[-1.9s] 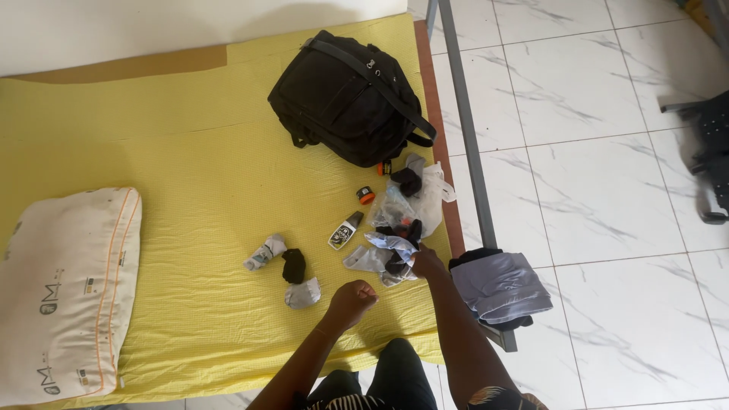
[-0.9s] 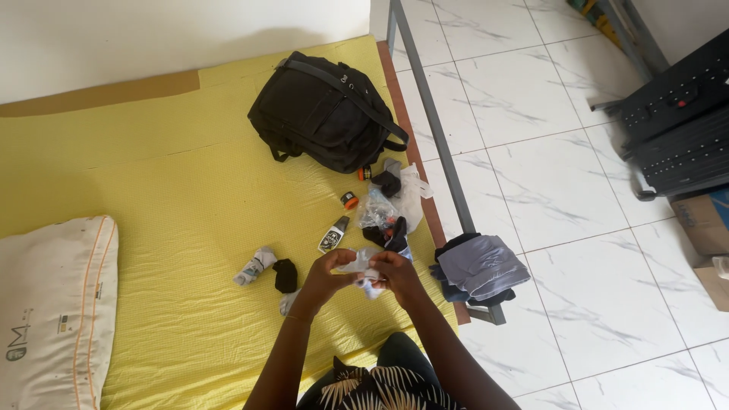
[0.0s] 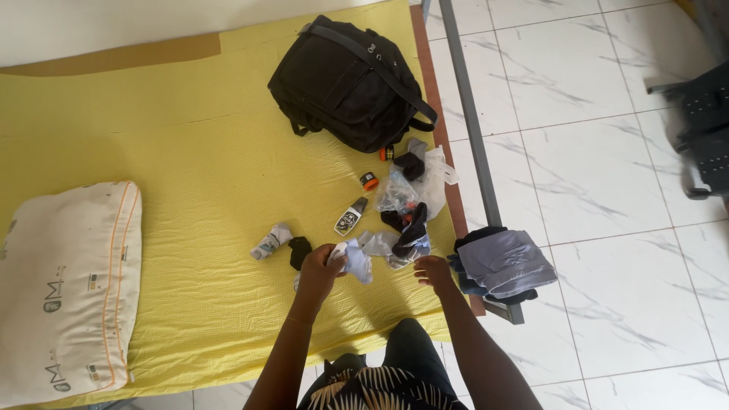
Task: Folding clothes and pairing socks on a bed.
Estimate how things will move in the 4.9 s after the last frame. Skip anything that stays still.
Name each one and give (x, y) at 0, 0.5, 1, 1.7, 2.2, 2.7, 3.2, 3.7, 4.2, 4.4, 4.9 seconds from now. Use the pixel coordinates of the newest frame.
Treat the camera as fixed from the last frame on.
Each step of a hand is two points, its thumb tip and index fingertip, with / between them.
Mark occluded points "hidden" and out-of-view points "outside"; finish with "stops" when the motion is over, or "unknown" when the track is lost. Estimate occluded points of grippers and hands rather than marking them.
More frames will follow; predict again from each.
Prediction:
light blue sock with white cuff: (354, 261) (336, 278) (332, 282) (350, 236) (351, 229) (367, 224) (373, 218) (385, 232) (374, 259) (378, 248) (381, 254)
light blue sock with white cuff: (415, 248) (405, 240) (401, 241) (403, 262) (393, 262) (399, 272) (360, 260) (375, 253) (367, 276) (370, 264) (375, 265)
left hand: (345, 257)/(347, 253) (330, 259)/(330, 256) (320, 259)/(324, 262) (322, 245)/(327, 254) (310, 242)/(322, 239) (332, 262)/(344, 245) (340, 261)/(345, 261) (339, 269)/(350, 272) (340, 273)/(347, 277) (342, 271)/(348, 276) (345, 276)/(354, 285)
right hand: (417, 260)/(415, 261) (416, 241)/(415, 236) (407, 242)/(406, 242) (422, 241)/(416, 238) (419, 259)/(408, 243) (393, 257)/(395, 252) (348, 271)/(349, 274) (385, 257)/(377, 257) (351, 278)/(345, 279) (354, 276)/(351, 279) (362, 279)/(361, 286)

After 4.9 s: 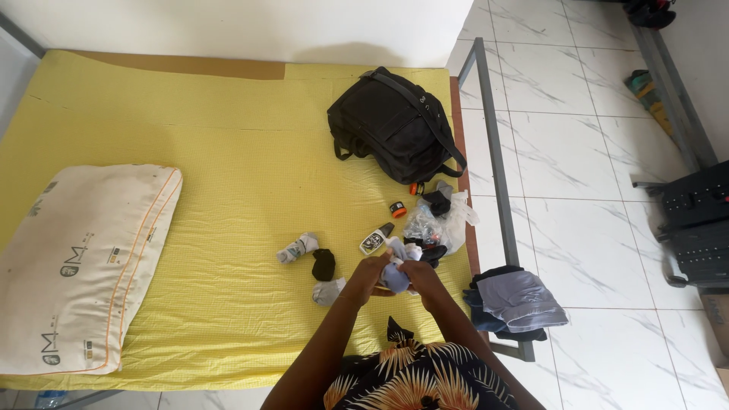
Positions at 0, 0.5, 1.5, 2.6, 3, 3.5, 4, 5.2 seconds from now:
light blue sock with white cuff: (396, 270) (337, 256) (307, 247) stops
light blue sock with white cuff: (396, 272) (338, 258) (310, 249) stops
black sock with grey label: (433, 255) (433, 255) (433, 255) (437, 233) (425, 238) (408, 245) (400, 248) (409, 211)
plain black sock: (436, 202) (436, 202) (436, 202) (436, 202) (436, 202) (436, 202) (434, 201) (450, 209)
left hand: (390, 254)/(394, 266) (361, 259)/(361, 261) (422, 271)/(421, 276) (432, 249)/(431, 252) (441, 236)/(431, 216) (413, 230)/(410, 233) (400, 226)/(402, 233) (400, 191)/(407, 190)
right hand: (401, 263)/(397, 271) (420, 262)/(416, 263) (460, 249)/(454, 250) (446, 226)/(446, 224) (431, 228)/(433, 226) (426, 229)/(425, 228) (445, 208)/(443, 205) (492, 198)/(489, 185)

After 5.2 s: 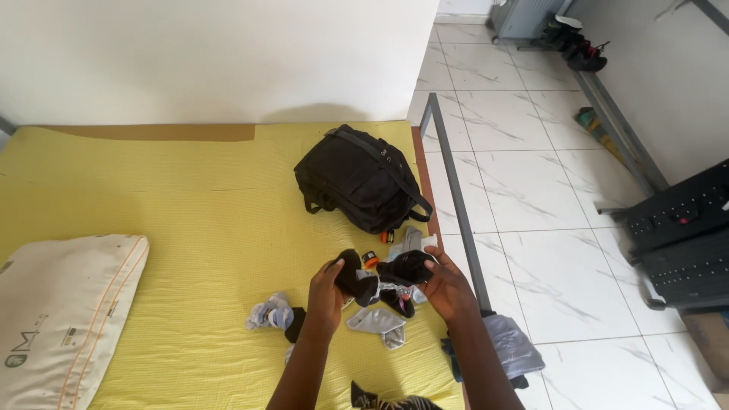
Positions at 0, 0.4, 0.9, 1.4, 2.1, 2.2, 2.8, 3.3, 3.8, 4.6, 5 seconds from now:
black sock with grey label: (355, 279) (356, 295) (363, 318) (360, 315) (362, 322) (366, 321) (368, 326) (362, 319) (363, 325) (358, 328) (339, 339)
plain black sock: (406, 268) (412, 281) (398, 291) (378, 295) (382, 297) (381, 297) (376, 312) (365, 312) (365, 320) (359, 326) (339, 338)
left hand: (338, 263)/(348, 261) (349, 266)/(358, 270) (380, 309)/(378, 304) (358, 299)/(346, 301) (366, 312)/(355, 314) (372, 317)/(362, 317) (354, 337)/(353, 325) (353, 322)/(355, 317) (347, 319)/(351, 321) (347, 317)/(351, 323) (334, 339)/(334, 337)
right hand: (430, 263)/(427, 250) (423, 290)/(421, 265) (397, 302)/(392, 282) (383, 309)/(389, 301) (393, 301)/(390, 295) (384, 301)/(378, 299) (390, 317)/(387, 315) (357, 329)/(361, 325) (382, 323)/(376, 322) (361, 322)/(358, 322) (396, 313)/(394, 313)

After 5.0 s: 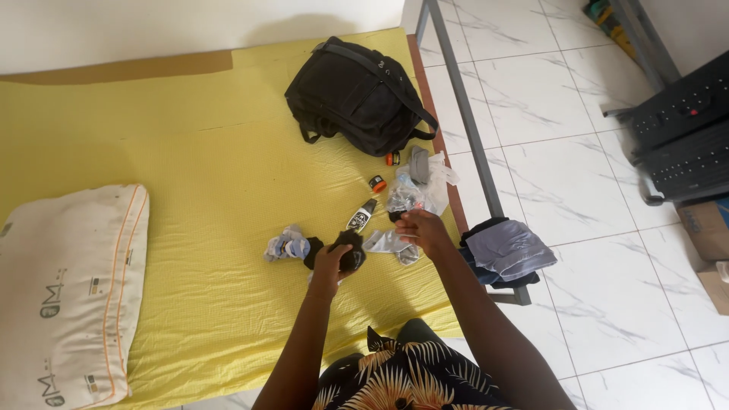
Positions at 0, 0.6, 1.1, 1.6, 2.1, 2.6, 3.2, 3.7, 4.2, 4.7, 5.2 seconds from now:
black sock with grey label: (347, 251) (294, 252) (300, 270) stops
plain black sock: (347, 251) (294, 252) (300, 270) stops
plain black sock: (396, 215) (396, 215) (396, 215) (396, 215) (400, 209) (387, 208) (371, 225) (368, 220) (378, 221) (356, 255) (313, 277)
black sock with grey label: hidden hidden hidden hidden (393, 171) (393, 171) (389, 190) (387, 192) (389, 197) (362, 231) (315, 254)
left hand: (347, 245)/(346, 244) (300, 241)/(287, 250) (375, 265)/(373, 270) (387, 235)/(386, 240) (390, 229)/(389, 234) (392, 207)/(382, 210) (368, 229)/(366, 226) (363, 221)/(360, 216) (363, 207)/(355, 189) (342, 241)/(343, 231) (284, 268)/(287, 260)
right hand: (405, 215)/(403, 216) (420, 226)/(417, 229) (428, 220)/(427, 224) (418, 224)/(412, 214) (406, 218)/(404, 212) (397, 209)/(396, 206) (386, 210)/(382, 197) (397, 187)/(395, 185) (403, 183)/(399, 183) (377, 218)/(371, 218) (338, 243)/(340, 245)

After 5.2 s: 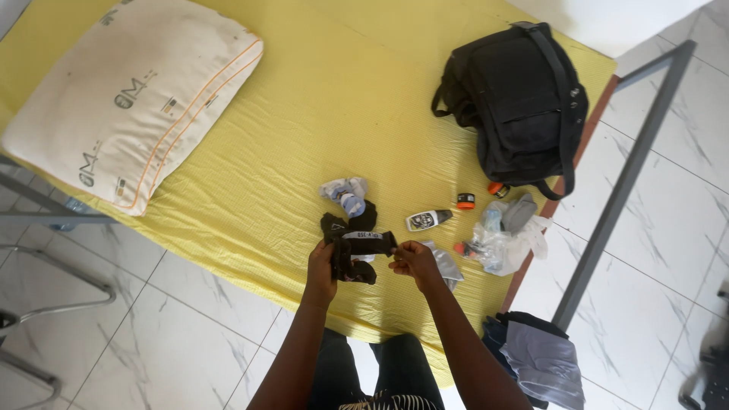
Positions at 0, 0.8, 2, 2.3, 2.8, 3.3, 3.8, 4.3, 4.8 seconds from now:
black sock with grey label: (333, 225) (315, 225) (493, 258) (487, 251) (482, 268) (503, 273) (507, 279) (533, 268) (553, 279)
plain black sock: (333, 225) (315, 225) (493, 254) (485, 246) (479, 260) (489, 260) (492, 261) (450, 286) (487, 256)
plain black sock: (354, 269) (262, 279) (459, 319) (448, 299) (445, 307) (441, 297) (456, 313) (455, 345) (451, 321)
black sock with grey label: (368, 243) (277, 265) (470, 306) (456, 286) (454, 293) (449, 281) (462, 294) (467, 327) (468, 304)
left hand: (335, 242)/(342, 236) (240, 258)/(255, 258) (492, 281)/(495, 284) (471, 256)/(475, 264) (470, 267)/(472, 276) (469, 256)/(465, 270) (484, 254)/(485, 272) (511, 324)/(513, 298) (493, 282)/(498, 280)
right hand: (395, 247)/(395, 248) (319, 240)/(318, 229) (533, 304)/(537, 281) (537, 302)/(529, 275) (540, 306)/(530, 285) (587, 341)/(569, 327) (588, 332)/(572, 308) (569, 323)/(580, 313) (598, 333)/(599, 331)

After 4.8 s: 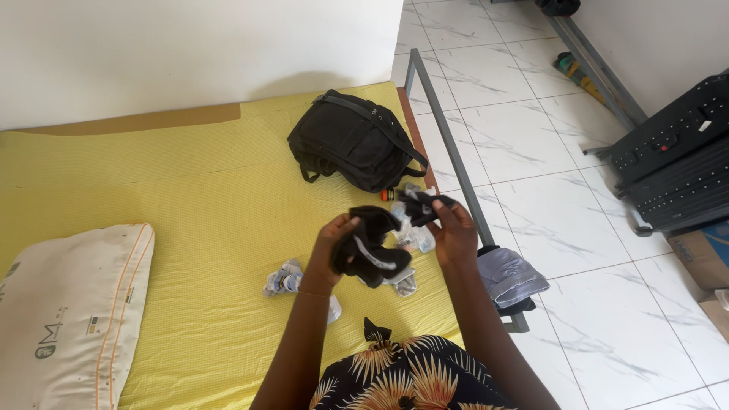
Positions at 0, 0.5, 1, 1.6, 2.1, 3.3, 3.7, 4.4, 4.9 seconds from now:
black sock with grey label: (421, 207) (423, 208) (400, 235) (382, 235) (386, 218) (389, 236) (380, 250) (359, 274) (308, 293)
plain black sock: (372, 223) (347, 207) (346, 196) (335, 201) (334, 201) (372, 213) (365, 216) (299, 243) (272, 267)
plain black sock: (360, 264) (343, 256) (345, 254) (343, 257) (347, 252) (367, 268) (360, 264) (294, 286) (277, 307)
black sock with grey label: (377, 255) (364, 239) (369, 222) (365, 227) (376, 215) (387, 238) (380, 250) (359, 274) (308, 293)
left hand: (357, 221)/(365, 221) (332, 215)/(343, 207) (336, 215)/(343, 215) (327, 221)/(336, 223) (339, 217)/(333, 216) (364, 231)/(367, 234) (357, 229)/(359, 227) (274, 251)/(284, 252) (261, 276)/(261, 273)
right hand: (438, 205)/(439, 204) (443, 203)/(439, 191) (405, 237)/(399, 221) (396, 225)/(386, 221) (417, 209)/(410, 209) (413, 223)/(398, 222) (392, 226)/(382, 230) (363, 260)/(363, 261) (310, 266)/(322, 260)

